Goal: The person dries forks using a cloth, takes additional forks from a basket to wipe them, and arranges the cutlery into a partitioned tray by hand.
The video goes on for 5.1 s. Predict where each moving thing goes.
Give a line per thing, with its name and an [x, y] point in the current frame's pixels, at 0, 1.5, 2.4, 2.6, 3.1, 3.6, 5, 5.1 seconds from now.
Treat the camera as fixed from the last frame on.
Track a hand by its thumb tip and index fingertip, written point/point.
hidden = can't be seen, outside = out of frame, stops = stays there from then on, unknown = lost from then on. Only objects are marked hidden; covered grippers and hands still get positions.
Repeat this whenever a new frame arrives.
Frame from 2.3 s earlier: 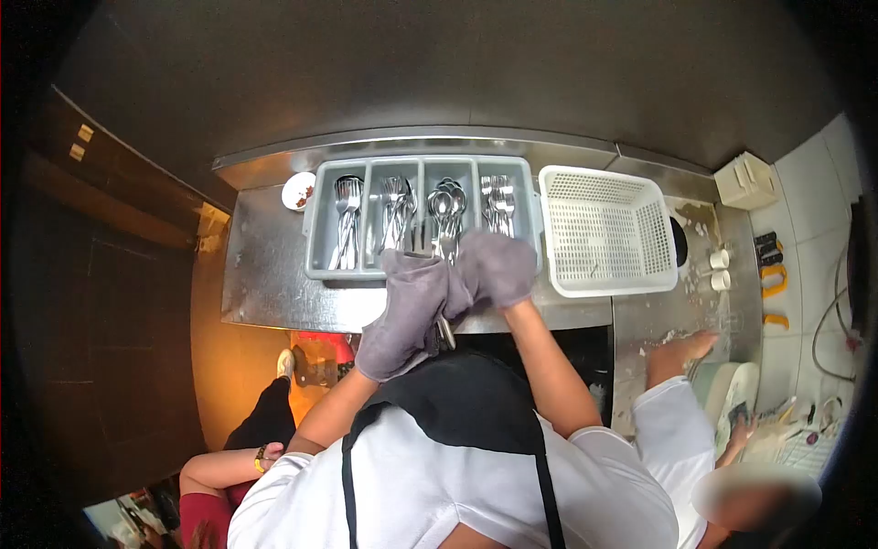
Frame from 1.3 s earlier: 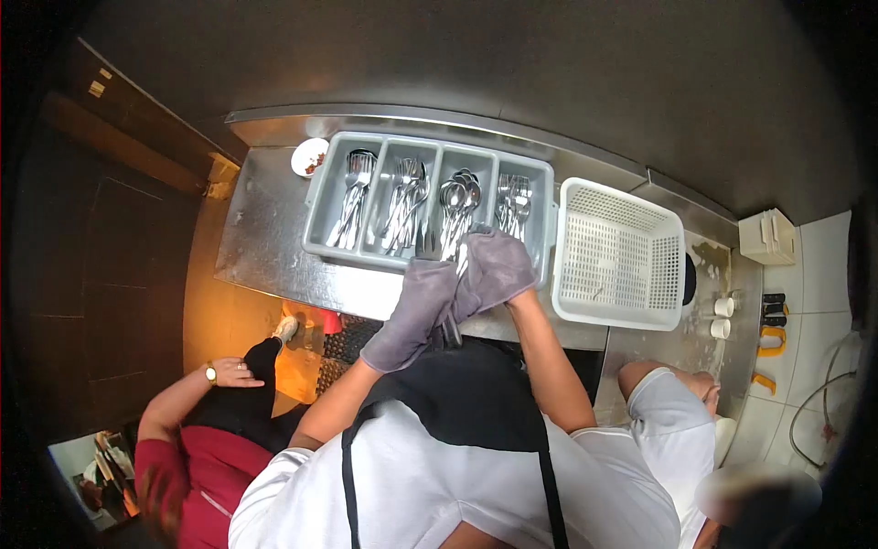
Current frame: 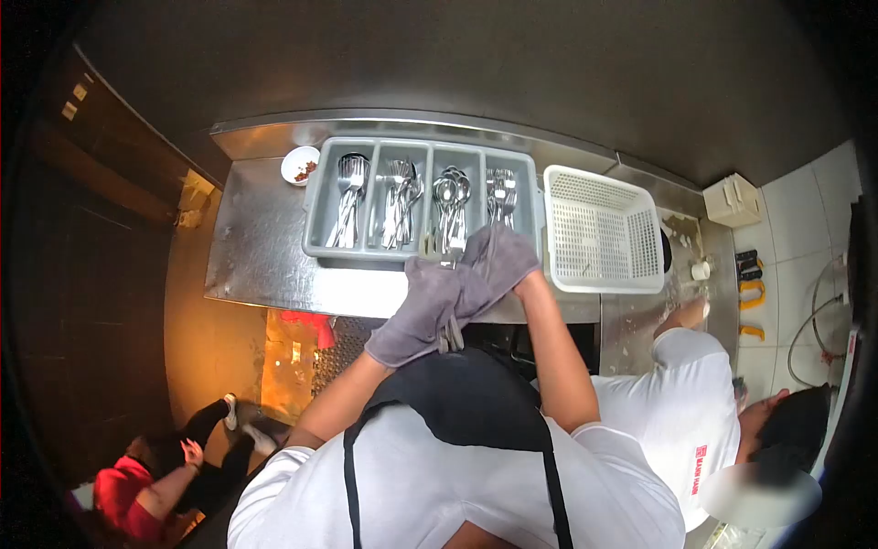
small bunch of steel cutlery: [444, 296] [452, 286] [453, 285] [456, 288] [428, 275] [454, 282] [473, 273] [479, 250]
left hand: [456, 294]/[449, 297] [465, 312]/[464, 309] [469, 301]/[459, 297] [458, 297]/[450, 296] [435, 313]/[439, 306] [466, 308]/[468, 298] [463, 317]/[462, 308] [468, 315]/[467, 302]
right hand: [475, 257]/[476, 253] [464, 281]/[469, 273] [474, 273]/[478, 269] [480, 275]/[479, 267] [483, 259]/[481, 250] [473, 270]/[478, 268] [465, 277]/[470, 269] [470, 273]/[469, 266]

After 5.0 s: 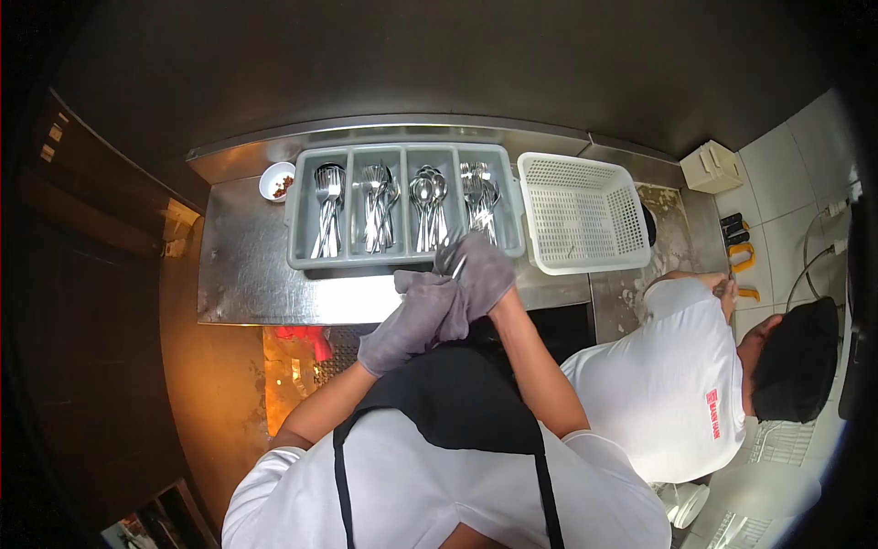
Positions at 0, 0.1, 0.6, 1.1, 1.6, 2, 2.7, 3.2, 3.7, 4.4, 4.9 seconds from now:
gray-purple cloth: [442, 301] [444, 301] [439, 303] [402, 306] [351, 312] [315, 311] [217, 281] [228, 203] stops
small bunch of steel cutlery: [457, 266] [460, 243] [462, 250] [397, 258] [354, 263] [296, 234] hidden hidden hidden hidden hidden
bunch of steel forks: [377, 207] [377, 207] [377, 207] [377, 207] [377, 207] [377, 207] [377, 207] [377, 207] [378, 204] [373, 200] [294, 284]
left hand: [451, 310]/[450, 301] [456, 308]/[454, 295] [453, 311]/[460, 296] [408, 332]/[403, 312] [354, 335]/[358, 321] [295, 310]/[294, 303] [230, 266]/[233, 262] [310, 231]/[307, 225] [382, 200]/[372, 167] [377, 195]/[368, 186] [305, 244]/[294, 263]
right hand: [450, 271]/[453, 262] [454, 267]/[452, 260] [459, 259]/[452, 257] [430, 241]/[416, 247] [355, 260]/[353, 261] [311, 238]/[311, 247] [314, 316]/[313, 309] [419, 235]/[419, 236] [426, 230]/[426, 231] [423, 232]/[424, 231] [371, 202]/[379, 202]

